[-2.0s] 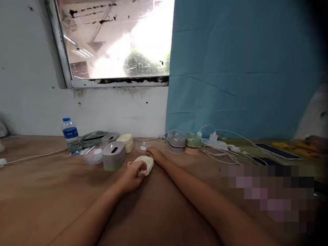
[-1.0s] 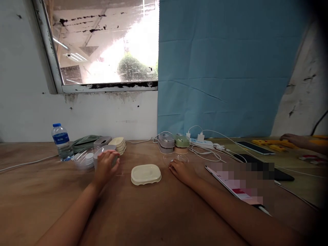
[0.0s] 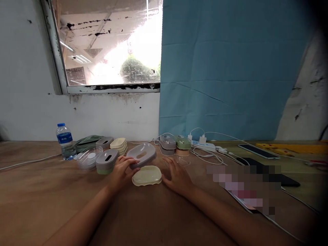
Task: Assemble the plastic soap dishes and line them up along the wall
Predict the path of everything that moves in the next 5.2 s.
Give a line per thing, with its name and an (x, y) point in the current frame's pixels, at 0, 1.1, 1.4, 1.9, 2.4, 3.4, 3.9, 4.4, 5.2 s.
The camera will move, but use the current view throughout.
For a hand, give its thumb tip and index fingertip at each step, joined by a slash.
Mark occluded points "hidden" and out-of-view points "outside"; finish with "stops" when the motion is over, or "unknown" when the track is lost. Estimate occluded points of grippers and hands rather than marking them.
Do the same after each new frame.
cream scalloped soap dish base: (147, 176) (147, 179) (147, 179) (153, 182) (166, 186) stops
gray slotted soap dish insert: (141, 154) (147, 172) (148, 173) (153, 176) (166, 179) stops
clear lid with round sticker: (179, 161) (179, 161) (179, 161) (178, 162) (175, 147) (168, 169) (165, 171) stops
left hand: (138, 168)/(138, 162) (139, 184)/(141, 176) (139, 185)/(141, 176) (142, 188)/(145, 179) (155, 172)/(155, 165) (151, 173)/(153, 162) (148, 165)/(151, 161) (152, 173)/(154, 168) (154, 175)/(155, 169)
right hand: (165, 174)/(162, 158) (161, 185)/(156, 176) (166, 172)/(164, 161) (185, 164)/(183, 164) (185, 158)/(181, 157) (174, 184)/(177, 157) (172, 188)/(172, 161) (172, 185)/(171, 166) (174, 192)/(170, 166)

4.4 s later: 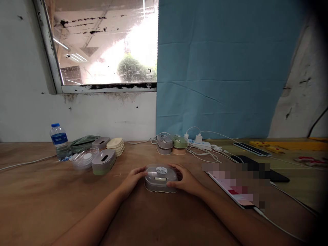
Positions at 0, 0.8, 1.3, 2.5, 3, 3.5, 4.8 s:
gray slotted soap dish insert: (161, 180) (161, 179) (161, 179) (146, 157) (151, 147) stops
clear lid with round sticker: (161, 172) (162, 173) (161, 173) (146, 153) (151, 143) stops
gray slotted soap dish insert: (104, 160) (104, 160) (104, 160) (104, 160) (103, 159) (105, 157) (162, 182)
left hand: (148, 172)/(150, 167) (149, 174)/(151, 168) (150, 176)/(151, 169) (123, 162)/(124, 161) (115, 159)/(115, 155) (110, 161)/(109, 157) (125, 151)/(126, 144)
right hand: (168, 183)/(167, 165) (170, 191)/(166, 165) (172, 187)/(167, 165) (146, 168)/(144, 157) (145, 159)/(146, 147) (148, 172)/(143, 161) (168, 198)/(160, 177)

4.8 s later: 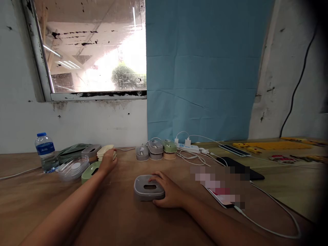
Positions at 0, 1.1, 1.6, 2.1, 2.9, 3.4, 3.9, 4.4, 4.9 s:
gray slotted soap dish insert: (149, 187) (162, 164) (154, 173) (149, 185) (148, 188) stops
cream scalloped soap dish base: (106, 151) (136, 167) (149, 193) (147, 199) stops
left hand: (115, 158)/(117, 151) (132, 183)/(130, 178) (134, 202)/(137, 189) (131, 179)/(130, 176) (136, 183)/(134, 179) (136, 184)/(135, 180) stops
right hand: (157, 204)/(149, 182) (165, 174)/(169, 169) (158, 185)/(159, 172) (156, 199)/(154, 178) (157, 206)/(151, 180) (161, 204)/(150, 180) stops

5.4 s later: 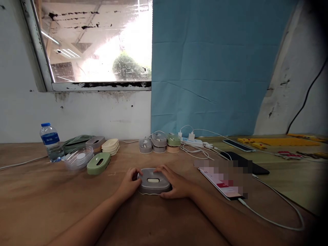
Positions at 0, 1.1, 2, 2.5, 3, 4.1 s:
clear lid with round sticker: (79, 158) (78, 156) (127, 144) (152, 158) (154, 164) (152, 174)
left hand: (139, 180)/(142, 175) (85, 161)/(85, 156) (117, 149)/(112, 153) (141, 171)/(135, 169) (142, 179)/(140, 167) (141, 171)/(137, 168)
right hand: (164, 199)/(154, 173) (163, 197)/(153, 171) (162, 196)/(156, 162) (156, 186)/(164, 153) (158, 187)/(163, 152) (163, 189)/(155, 169)

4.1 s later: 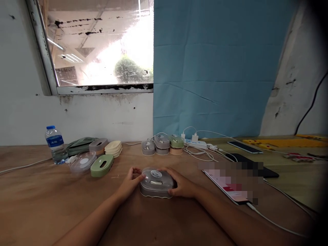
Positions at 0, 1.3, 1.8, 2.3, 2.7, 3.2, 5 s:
gray slotted soap dish insert: (156, 184) (152, 183) (154, 181) (154, 180) (156, 181) (149, 184) (148, 143)
cream scalloped soap dish base: (156, 190) (151, 189) (152, 187) (153, 185) (154, 187) (148, 190) hidden
clear lid with round sticker: (156, 176) (151, 176) (154, 174) (155, 173) (155, 174) (148, 177) (148, 139)
left hand: (145, 174)/(141, 170) (143, 171)/(141, 165) (152, 154)/(141, 145) (151, 150)/(142, 142) (143, 164)/(148, 163) (127, 172)/(131, 167) (114, 150)/(117, 145)
right hand: (168, 193)/(159, 171) (156, 200)/(149, 178) (158, 202)/(150, 177) (156, 202)/(153, 170) (163, 201)/(154, 170) (161, 205)/(150, 178) (172, 202)/(159, 194)

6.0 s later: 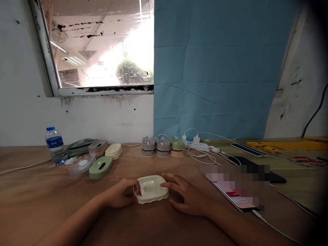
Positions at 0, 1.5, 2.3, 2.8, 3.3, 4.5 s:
cream scalloped soap dish base: (152, 189) (158, 196) (156, 194) stops
green slotted soap dish insert: (101, 167) (155, 183) (156, 186) (156, 186) (156, 186) (159, 186)
clear lid with round sticker: (81, 164) (81, 164) (81, 164) (82, 161) (83, 161) (144, 165)
left hand: (136, 202)/(139, 196) (142, 197)/(149, 187) (131, 185)/(137, 175) (88, 164)/(85, 161) (89, 162)/(83, 158) (139, 182)/(144, 182)
right hand: (173, 201)/(162, 187) (171, 207)/(163, 180) (172, 203)/(167, 189) (172, 203)/(167, 188) (172, 203)/(166, 188) (169, 190)/(163, 175)

